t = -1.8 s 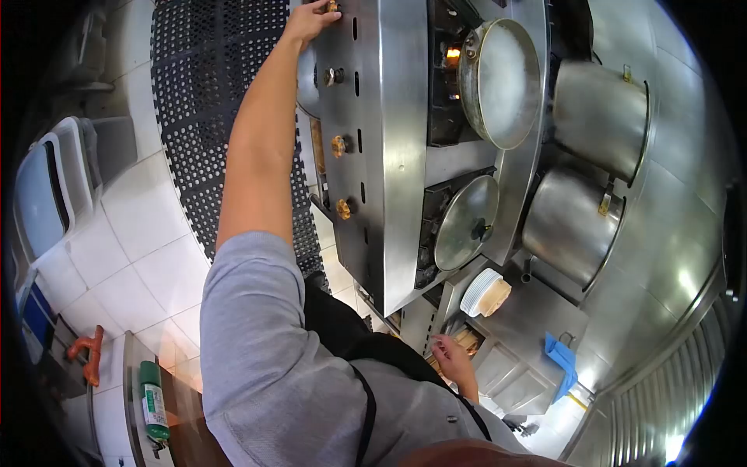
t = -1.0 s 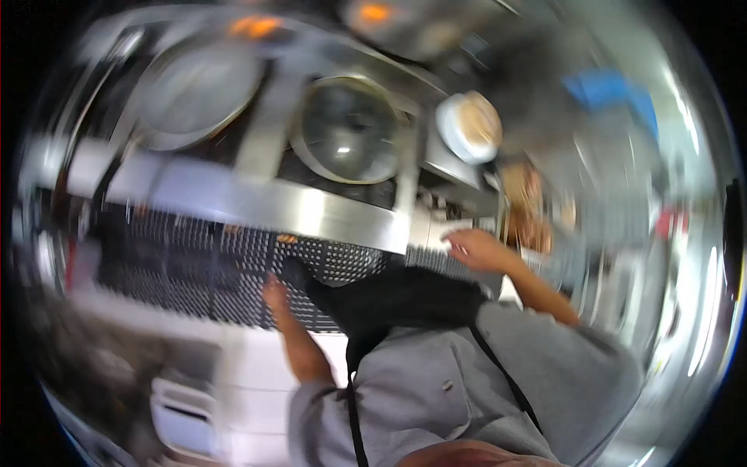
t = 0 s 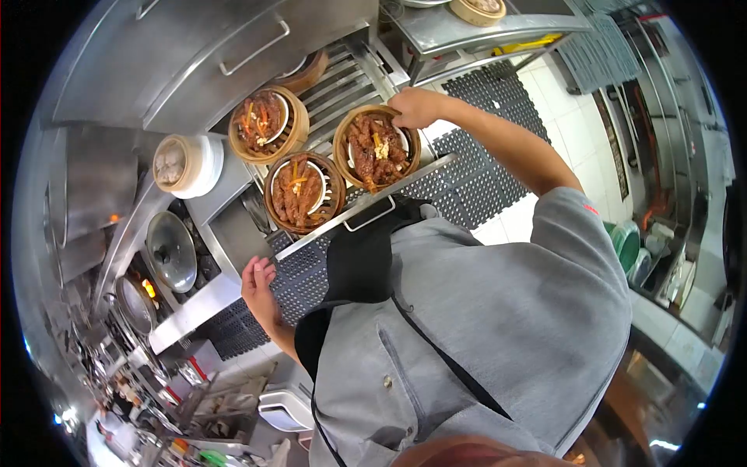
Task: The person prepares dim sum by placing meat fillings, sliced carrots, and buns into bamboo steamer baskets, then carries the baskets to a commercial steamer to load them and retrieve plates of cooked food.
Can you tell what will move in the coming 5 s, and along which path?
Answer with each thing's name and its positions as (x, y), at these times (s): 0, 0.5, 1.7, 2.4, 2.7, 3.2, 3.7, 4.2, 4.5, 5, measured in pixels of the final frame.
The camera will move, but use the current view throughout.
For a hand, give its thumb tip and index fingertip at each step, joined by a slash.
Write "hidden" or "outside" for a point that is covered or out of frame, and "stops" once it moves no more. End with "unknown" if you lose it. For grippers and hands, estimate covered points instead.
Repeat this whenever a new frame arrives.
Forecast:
small bamboo basket of dumplings: (175, 162) (175, 162) (175, 164) (155, 263) (158, 260) stops
light bamboo basket of chicken feet with garlic: (376, 147) (372, 126) (387, 114) (274, 184) (254, 198) (248, 195) (277, 182) (252, 193) (238, 197) (242, 202)
white plate: (203, 165) (203, 165) (203, 165) (203, 165) (203, 165) (203, 165) (197, 156) (172, 183) (187, 285) (209, 319)
left hand: (256, 263)/(257, 255) (195, 221)/(196, 218) (167, 184)/(176, 190) (151, 279)/(159, 283) (155, 279)/(162, 281) (151, 288)/(156, 293) (180, 180)/(178, 183) (161, 202)/(157, 201) (177, 300)/(171, 297) (296, 322)/(290, 321)
right hand: (396, 119)/(404, 115) (393, 103)/(406, 105) (428, 102)/(435, 116) (293, 174)/(305, 181) (269, 187)/(278, 190) (264, 187)/(273, 189) (302, 174)/(313, 174) (273, 187)/(285, 190) (258, 188)/(267, 192) (258, 190)/(268, 193)

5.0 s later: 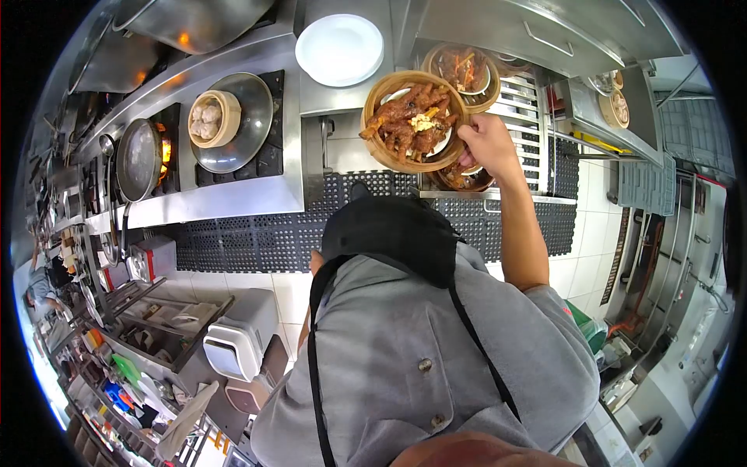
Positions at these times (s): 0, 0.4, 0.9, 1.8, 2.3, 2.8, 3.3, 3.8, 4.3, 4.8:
light bamboo basket of chicken feet with garlic: (414, 121) (405, 116) (333, 194) (309, 228) (313, 223) (329, 214) (348, 189) (344, 186) (347, 220) (360, 214)
dark bamboo basket of chicken feet: (462, 175) (462, 175) (462, 175) (460, 150) (495, 150) (495, 149) (527, 136) (415, 159) (314, 194) (327, 190)
white plate: (267, 217) (268, 257) (349, 216) (338, 234) (341, 230) (355, 223) (367, 209) (364, 205) (355, 221) (362, 217)
left hand: (318, 268)/(311, 263) (241, 267)/(232, 260) (296, 220)/(282, 206) (302, 260)/(283, 251) (306, 254)/(286, 245) (316, 245)/(301, 231) (311, 222)/(310, 205) (304, 202)/(313, 196) (285, 216)/(286, 203) (290, 204)/(296, 199)
right hand: (461, 126)/(461, 135) (448, 121)/(446, 125) (373, 170)/(388, 168) (496, 151)/(499, 147) (527, 148)/(529, 152) (525, 151)/(525, 155) (561, 140)/(560, 140) (473, 140)/(474, 137) (336, 167)/(346, 158) (354, 165)/(361, 150)

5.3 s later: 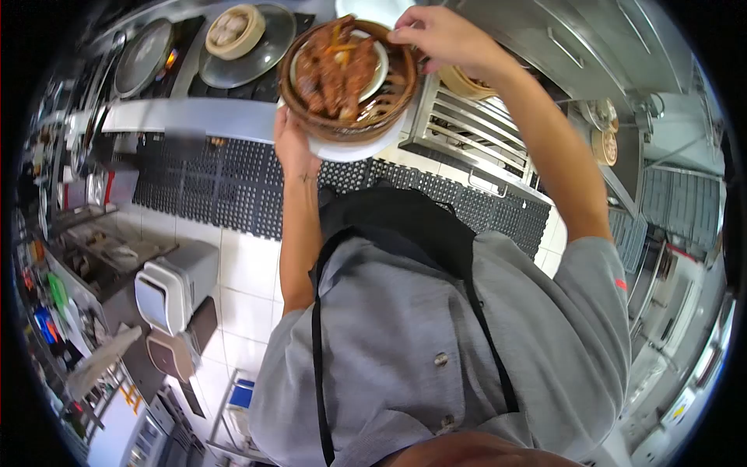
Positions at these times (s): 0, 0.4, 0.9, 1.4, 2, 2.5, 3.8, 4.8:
small bamboo basket of dumplings: (235, 32) (235, 32) (235, 32) (235, 32) (235, 32) (235, 32) (492, 79) hidden
light bamboo basket of chicken feet with garlic: (348, 132) (342, 125) (297, 127) (255, 106) (203, 118) (198, 131) (241, 107) (223, 136)
dark bamboo basket of chicken feet: (349, 79) (291, 102) (242, 112) (204, 90) (157, 118) (151, 134) (188, 85) (165, 138)
light bamboo basket of chicken feet with carrot: (467, 82) (467, 82) (476, 72) (430, 53) outside stops
white plate: (350, 141) (343, 139) (305, 136) (258, 114) (209, 123) (202, 135) (247, 119) (233, 145)
steel steamer drawer with slatted rack: (476, 131) (476, 131) (476, 131) (476, 131) (476, 131) (476, 131) (495, 124) (487, 77)
left hand: (293, 105)/(300, 97) (269, 135)/(269, 124) (230, 140)/(233, 126) (178, 116)/(186, 106) (140, 141)/(149, 131) (132, 161)/(140, 148) (178, 119)/(189, 108) (156, 163)/(167, 148)
right hand: (399, 35)/(408, 40) (510, 99)/(508, 107) (496, 87)/(495, 88) (458, 73)/(456, 71) (394, 3)/(394, 11) (243, 25)/(254, 28) (504, 179)/(500, 186) (514, 77)/(512, 77)

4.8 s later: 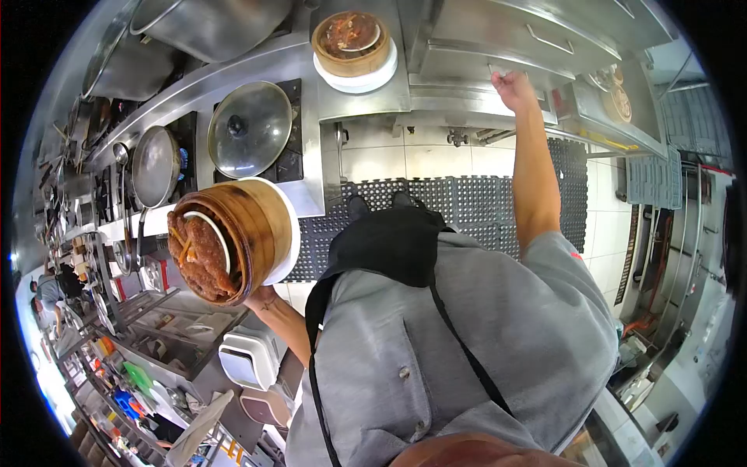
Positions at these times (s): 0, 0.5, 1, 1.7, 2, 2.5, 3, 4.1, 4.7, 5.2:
light bamboo basket of chicken feet with garlic: (268, 228) (258, 239) (246, 231) (239, 222) (241, 220) (240, 227) (239, 230) (321, 316) (344, 395) (319, 432)
dark bamboo basket of chicken feet: (217, 245) (211, 259) (203, 248) (196, 236) (197, 234) (196, 242) (194, 250) (299, 363) (350, 423) (332, 453)
light bamboo basket of chicken feet with carrot: (351, 43) (351, 43) (351, 43) (365, 52) (368, 57) (372, 60) (365, 68) (316, 171) (261, 341) (247, 410)
white plate: (280, 232) (269, 243) (257, 233) (250, 226) (251, 223) (249, 230) (249, 233) (332, 312) (352, 392) (318, 428)
white plate: (356, 65) (356, 65) (357, 63) (370, 71) (374, 77) (376, 81) (368, 89) (339, 183) (281, 333) (258, 401)
steel steamer drawer with slatted rack: (481, 93) (493, 80) (493, 80) (493, 80) (493, 80) (493, 80) (493, 80) (493, 80) hidden hidden
left hand: (219, 271)/(222, 251) (214, 284)/(217, 267) (206, 271)/(210, 256) (201, 257)/(205, 244) (202, 256)/(206, 244) (203, 262)/(205, 250) (206, 265)/(206, 254) (317, 374)/(309, 368) (363, 427)/(361, 425) (337, 451)/(336, 447)
right hand: (505, 74)/(504, 74) (378, 72)/(388, 70) (378, 66)/(384, 72) (390, 76)/(401, 77) (401, 79)/(409, 71) (412, 78)/(414, 70) (399, 74)/(401, 66) (333, 134)/(323, 134) (249, 327)/(247, 327) (227, 397)/(228, 398)

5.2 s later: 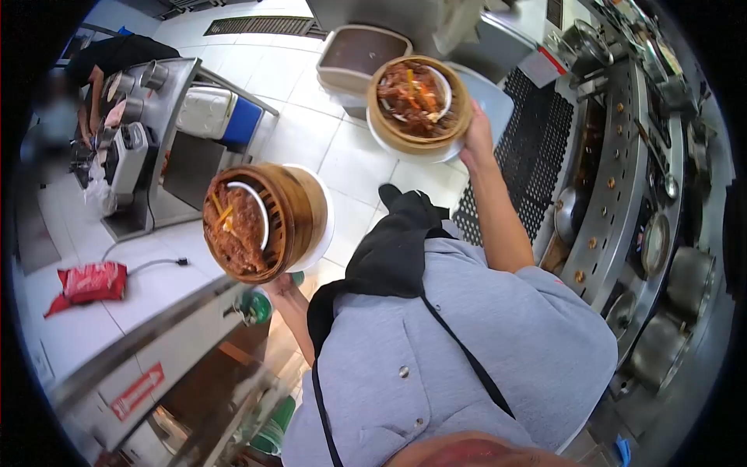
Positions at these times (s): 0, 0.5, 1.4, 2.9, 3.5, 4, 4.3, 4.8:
light bamboo basket of chicken feet with garlic: (308, 215) (222, 79) outside hidden hidden hidden hidden hidden
dark bamboo basket of chicken feet: (253, 223) (178, 89) outside hidden hidden hidden hidden hidden
light bamboo basket of chicken feet with carrot: (419, 103) outside outside hidden hidden hidden hidden hidden
white plate: (319, 219) (230, 85) outside hidden hidden hidden hidden hidden
white plate: (414, 128) (281, 9) outside hidden hidden hidden hidden hidden
left hand: (265, 249)/(267, 234) (167, 109)/(176, 105) outside unknown
right hand: (479, 103)/(469, 93) outside outside unknown

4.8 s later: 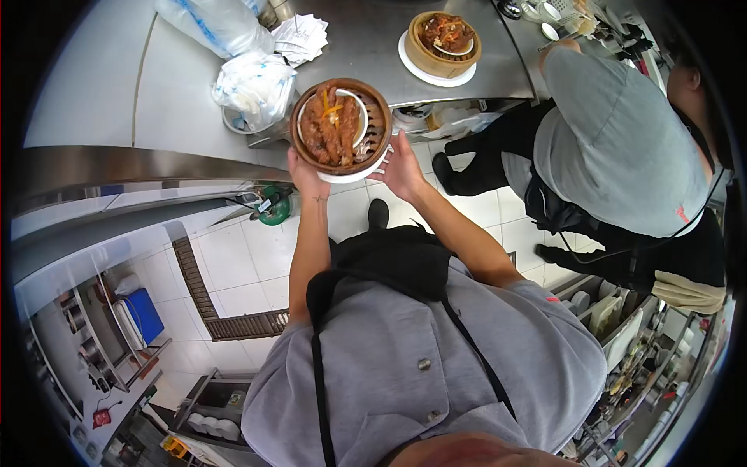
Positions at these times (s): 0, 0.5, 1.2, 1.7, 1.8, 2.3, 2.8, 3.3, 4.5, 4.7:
light bamboo basket of chicken feet with garlic: (343, 166) (354, 122) (352, 71) hidden hidden hidden hidden hidden hidden hidden
dark bamboo basket of chicken feet: (340, 124) (352, 83) (353, 44) hidden hidden hidden hidden hidden hidden hidden
white plate: (347, 173) (353, 131) (352, 91) hidden hidden hidden hidden hidden hidden hidden
left hand: (300, 146)/(302, 137) (310, 121)/(312, 117) (252, 260)/(271, 254) (208, 359)/(217, 353) (214, 360)/(223, 355) (212, 387)/(219, 379) (137, 412)/(139, 410) (149, 432)/(151, 429) outside outside
right hand: (402, 130)/(378, 135) (408, 111)/(384, 120) (384, 86)/(363, 100) (266, 240)/(277, 240) (246, 279)/(254, 275) (119, 337)/(122, 337) (136, 373)/(137, 369) (137, 419)/(138, 418) (156, 455)/(156, 453) (162, 463)/(162, 462)

